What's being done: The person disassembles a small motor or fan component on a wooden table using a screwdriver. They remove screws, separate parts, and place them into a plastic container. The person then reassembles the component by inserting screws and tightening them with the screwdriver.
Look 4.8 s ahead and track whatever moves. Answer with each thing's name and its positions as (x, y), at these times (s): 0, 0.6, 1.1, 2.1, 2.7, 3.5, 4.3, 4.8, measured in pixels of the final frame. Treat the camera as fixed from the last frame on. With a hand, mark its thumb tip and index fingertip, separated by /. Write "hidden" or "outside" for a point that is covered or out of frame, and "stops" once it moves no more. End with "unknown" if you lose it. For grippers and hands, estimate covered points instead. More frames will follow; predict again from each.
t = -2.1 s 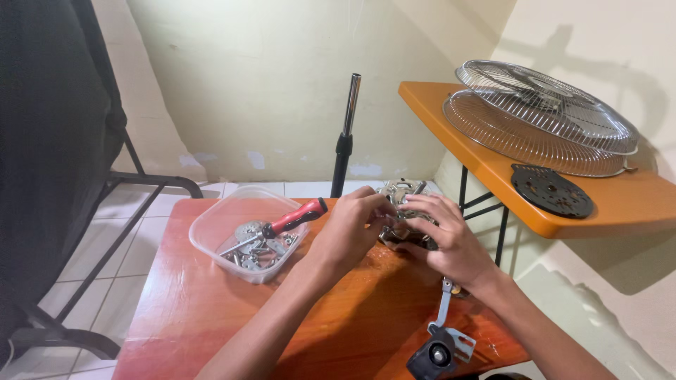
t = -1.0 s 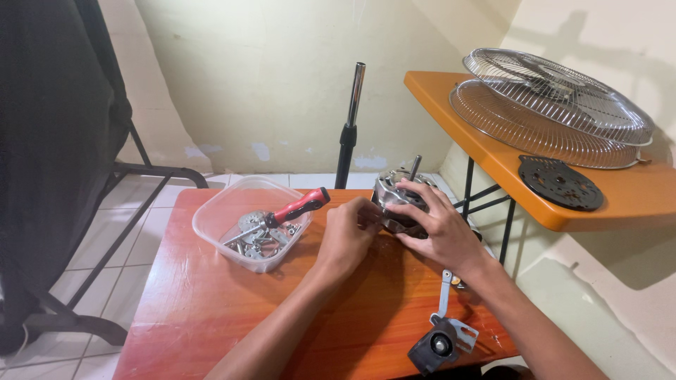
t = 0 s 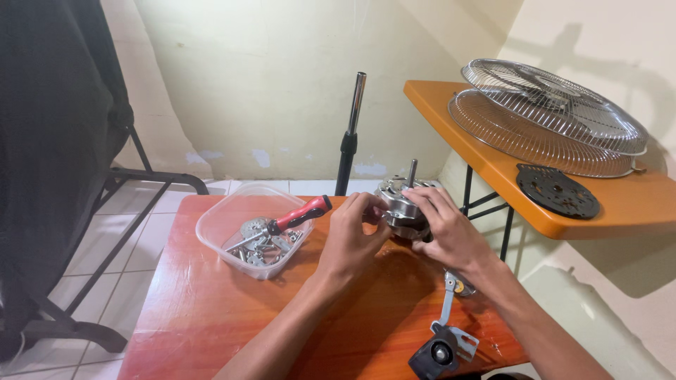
silver metal fan motor: (407, 207) (410, 224) (406, 209) (409, 211) (404, 210) (403, 216) (403, 214) (397, 217)
left hand: (386, 221)/(382, 205) (378, 204)/(371, 188) (396, 229)/(387, 207) (396, 229)/(392, 221) (387, 223)/(389, 210) (381, 217)/(384, 207) (387, 221)/(392, 211) (395, 223)/(380, 196)
right hand: (416, 249)/(405, 192) (441, 244)/(385, 197) (423, 224)/(388, 203) (412, 231)/(383, 201) (406, 233)/(380, 196) (397, 237)/(384, 196) (400, 230)/(384, 198) (404, 222)/(388, 207)

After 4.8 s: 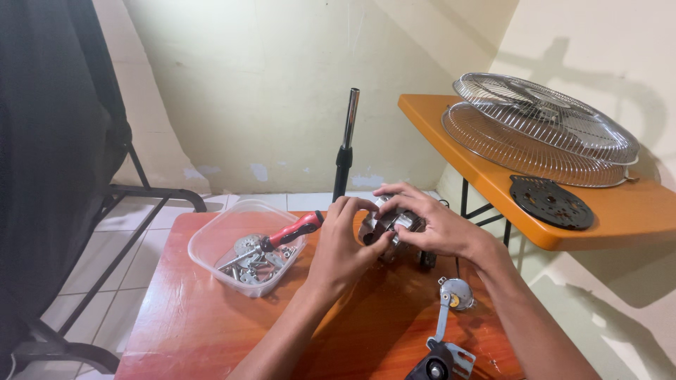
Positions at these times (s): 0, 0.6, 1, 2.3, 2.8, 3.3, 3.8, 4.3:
red and black screwdriver: (277, 240) (277, 240) (277, 240) (277, 240) (265, 204) (221, 184) (323, 200) (328, 205)
left hand: (388, 235)/(373, 209) (394, 240)/(388, 207) (398, 241)/(381, 214) (349, 215)/(331, 197) (282, 203)/(258, 202) (239, 192)/(216, 182) (336, 189)/(332, 191) (332, 194)/(335, 204)
right hand: (398, 235)/(382, 219) (401, 233)/(395, 214) (415, 238)/(419, 233) (408, 246)/(416, 232) (406, 250)/(417, 239) (407, 249)/(416, 238) (418, 240)/(415, 233) (418, 240)/(415, 232)

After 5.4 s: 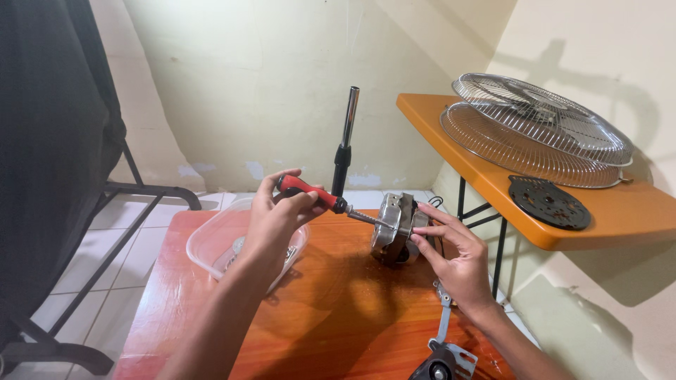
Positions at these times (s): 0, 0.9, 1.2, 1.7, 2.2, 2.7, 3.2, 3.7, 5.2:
left hand: (308, 189)/(297, 173) (311, 184)/(299, 183) (309, 185)/(304, 181) (306, 178)/(302, 177) (305, 179)/(298, 186) (319, 185)/(306, 162) (313, 183)/(304, 170) (306, 176)/(304, 186) (309, 174)/(292, 165)
right hand: (416, 239)/(415, 232) (414, 242)/(415, 234) (414, 240)/(414, 231) (418, 231)/(419, 222) (415, 234)/(416, 221) (414, 234)/(413, 217) (416, 232)/(413, 216) (416, 230)/(412, 218) (416, 233)/(408, 220)

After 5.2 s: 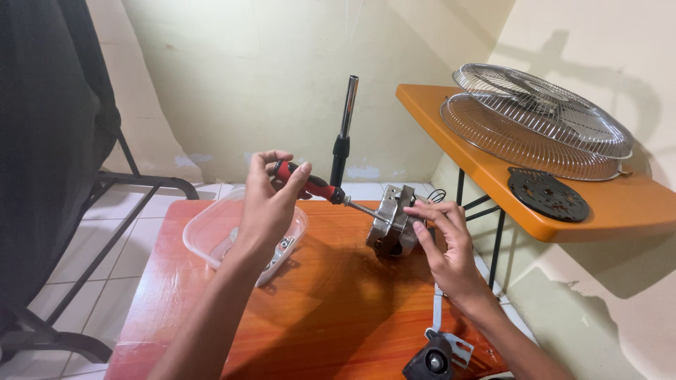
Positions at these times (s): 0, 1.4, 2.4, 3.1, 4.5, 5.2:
silver metal fan motor: (395, 220) (398, 219) (402, 219) (408, 226) stops
red and black screwdriver: (330, 192) (330, 193) (342, 204) (360, 230) (380, 237) (384, 235)
left hand: (306, 165)/(289, 156) (295, 159)/(298, 150) (323, 194)/(322, 190) (355, 241)/(365, 221) (390, 245)/(396, 230) (396, 242)/(404, 225)
right hand: (414, 226)/(406, 213) (411, 231)/(421, 212) (420, 242)/(424, 219) (403, 258)/(443, 228) (403, 251)/(436, 224) (404, 253)/(436, 221)

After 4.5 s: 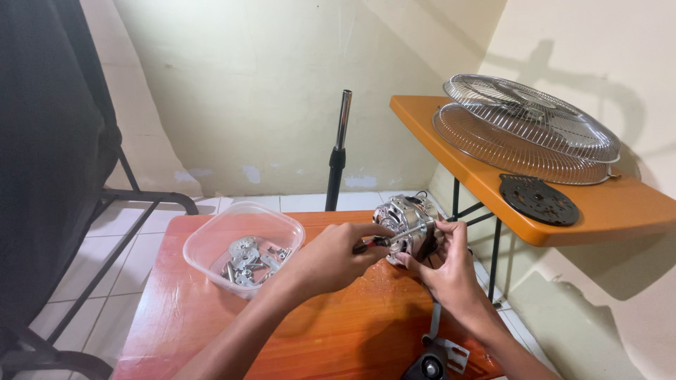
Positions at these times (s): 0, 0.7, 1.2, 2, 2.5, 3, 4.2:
left hand: (386, 251)/(391, 235) (392, 247)/(400, 230) (381, 260)/(401, 235) (389, 259)/(405, 233) (378, 252)/(392, 237) (386, 257)/(405, 236) (387, 257)/(407, 236)

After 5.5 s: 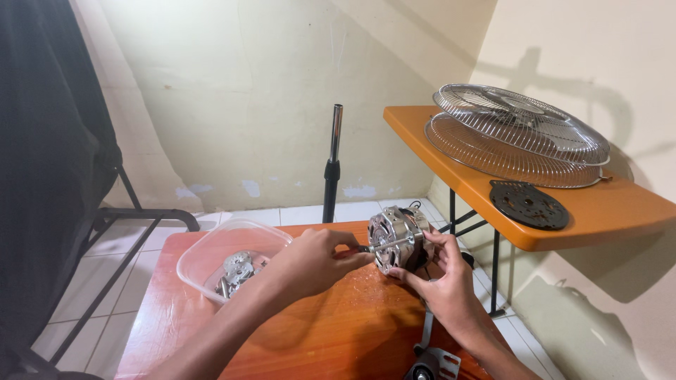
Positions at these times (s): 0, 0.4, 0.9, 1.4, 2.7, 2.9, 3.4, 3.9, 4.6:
red and black screwdriver: (360, 250) (361, 249) (361, 252) (360, 251) (363, 250) (360, 251) (347, 244) (350, 248) (353, 241)
left hand: (371, 257)/(351, 257) (364, 262)/(343, 257) (371, 261)/(342, 268) (365, 265)/(337, 257) (370, 265)/(344, 259) (370, 262)/(341, 260) (350, 259)/(345, 247) (366, 257)/(380, 236) (352, 251)/(358, 239)
right hand: (392, 272)/(423, 238) (395, 269)/(422, 239) (396, 268)/(421, 239) (396, 268)/(420, 239) (396, 268)/(420, 240) (396, 268)/(423, 237) (405, 265)/(418, 239) (418, 258)/(417, 239) (422, 256)/(421, 234)

